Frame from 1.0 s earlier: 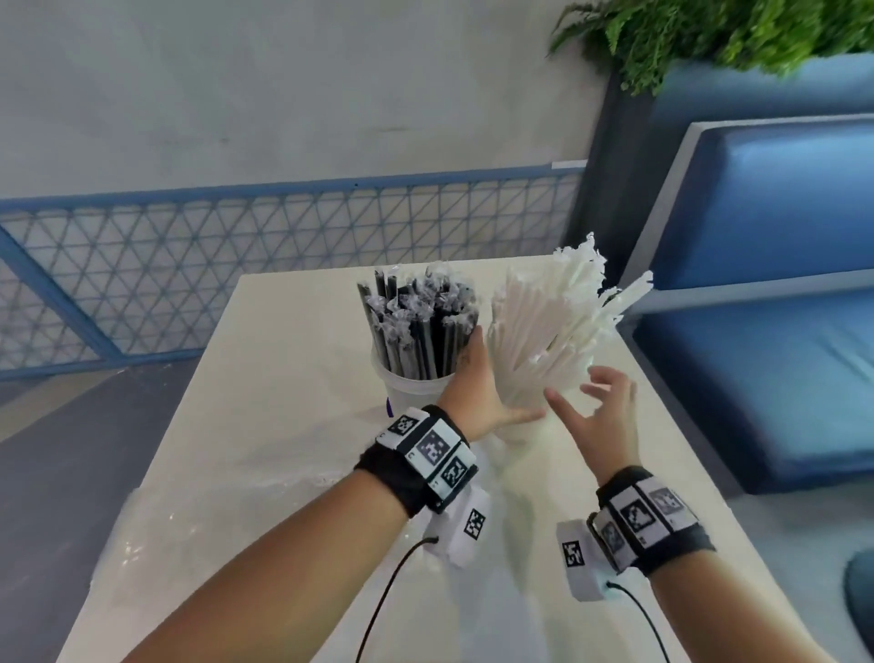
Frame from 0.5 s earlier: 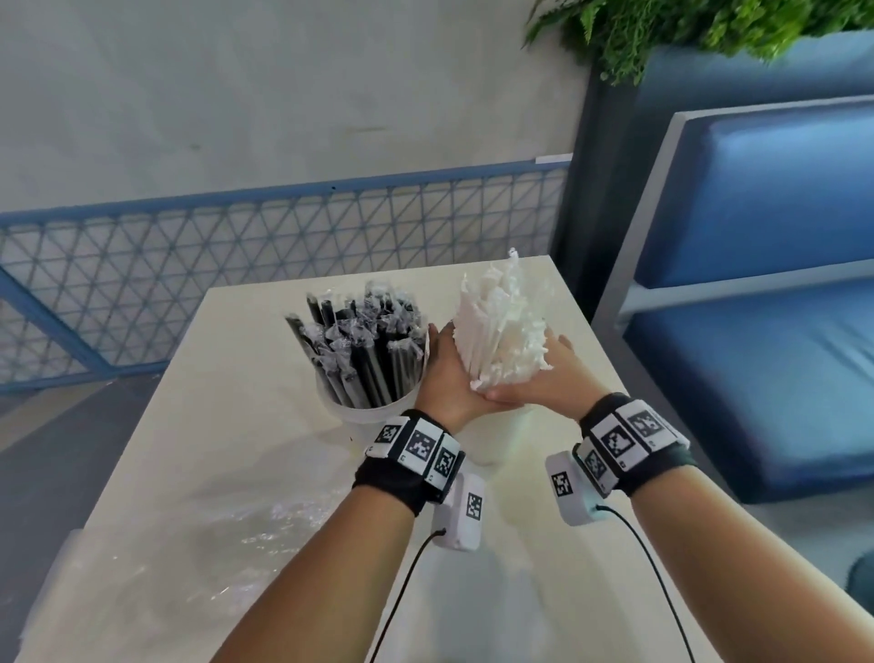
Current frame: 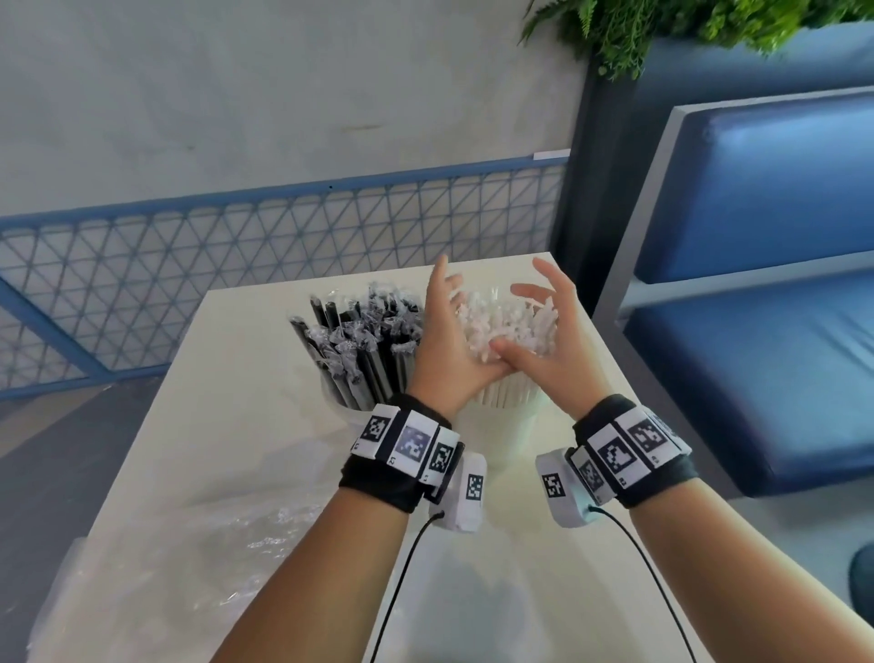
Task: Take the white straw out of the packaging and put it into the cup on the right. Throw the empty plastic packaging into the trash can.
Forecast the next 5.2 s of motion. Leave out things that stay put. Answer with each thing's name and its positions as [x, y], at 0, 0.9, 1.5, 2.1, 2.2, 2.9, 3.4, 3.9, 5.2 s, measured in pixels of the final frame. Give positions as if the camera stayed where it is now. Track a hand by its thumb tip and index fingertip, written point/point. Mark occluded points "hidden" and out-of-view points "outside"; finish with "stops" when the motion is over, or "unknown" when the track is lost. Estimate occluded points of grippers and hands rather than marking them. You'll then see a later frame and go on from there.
bunch of white wrapped straws: [505, 344] [497, 349] [496, 363] stops
clear plastic packaging bag: [205, 563] [205, 563] [205, 563] [217, 570] [209, 577] [266, 493] [275, 499] [279, 514] hidden
left hand: [528, 357]/[449, 259] [512, 368]/[467, 307] [452, 448]/[435, 414] [264, 546]/[267, 489] [257, 551]/[275, 510] [202, 525]/[131, 520] [227, 539]/[203, 543] [201, 541]/[207, 494] unknown
right hand: [491, 338]/[532, 263] [485, 361]/[505, 330] [484, 390]/[496, 367] [316, 550]/[310, 487] [310, 557]/[304, 490] [305, 507]/[310, 506] [271, 522]/[299, 463] [311, 513]/[289, 483] unknown

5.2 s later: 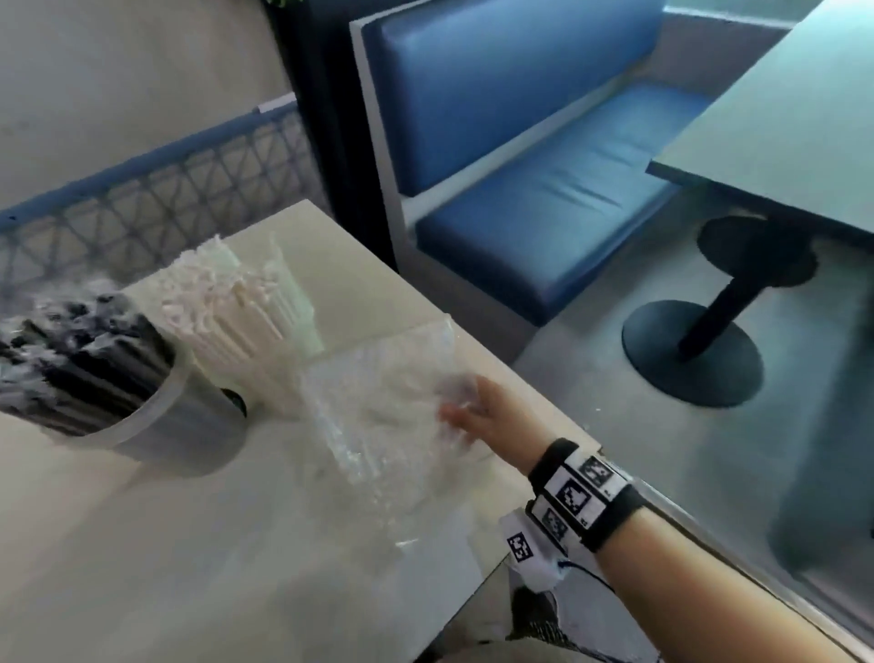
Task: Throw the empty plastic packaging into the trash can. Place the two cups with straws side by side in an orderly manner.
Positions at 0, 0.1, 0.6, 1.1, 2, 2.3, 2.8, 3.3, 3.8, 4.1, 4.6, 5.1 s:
bunch of white wrapped straws: [235, 312] [235, 312] [235, 312] [235, 312] [235, 312] [235, 312] [235, 312] [235, 312] [235, 312] [235, 312] [146, 301] [76, 264]
clear cup for white straws: [270, 366] [270, 366] [270, 366] [270, 366] [270, 366] [270, 366] [270, 366] [270, 366] [270, 366] [279, 378] [220, 361] [152, 323]
clear cup of black straws: [126, 390] [126, 390] [126, 390] [126, 390] [126, 390] [126, 390] [126, 390] [126, 390] [126, 390] [135, 392] [50, 371] [2, 349]

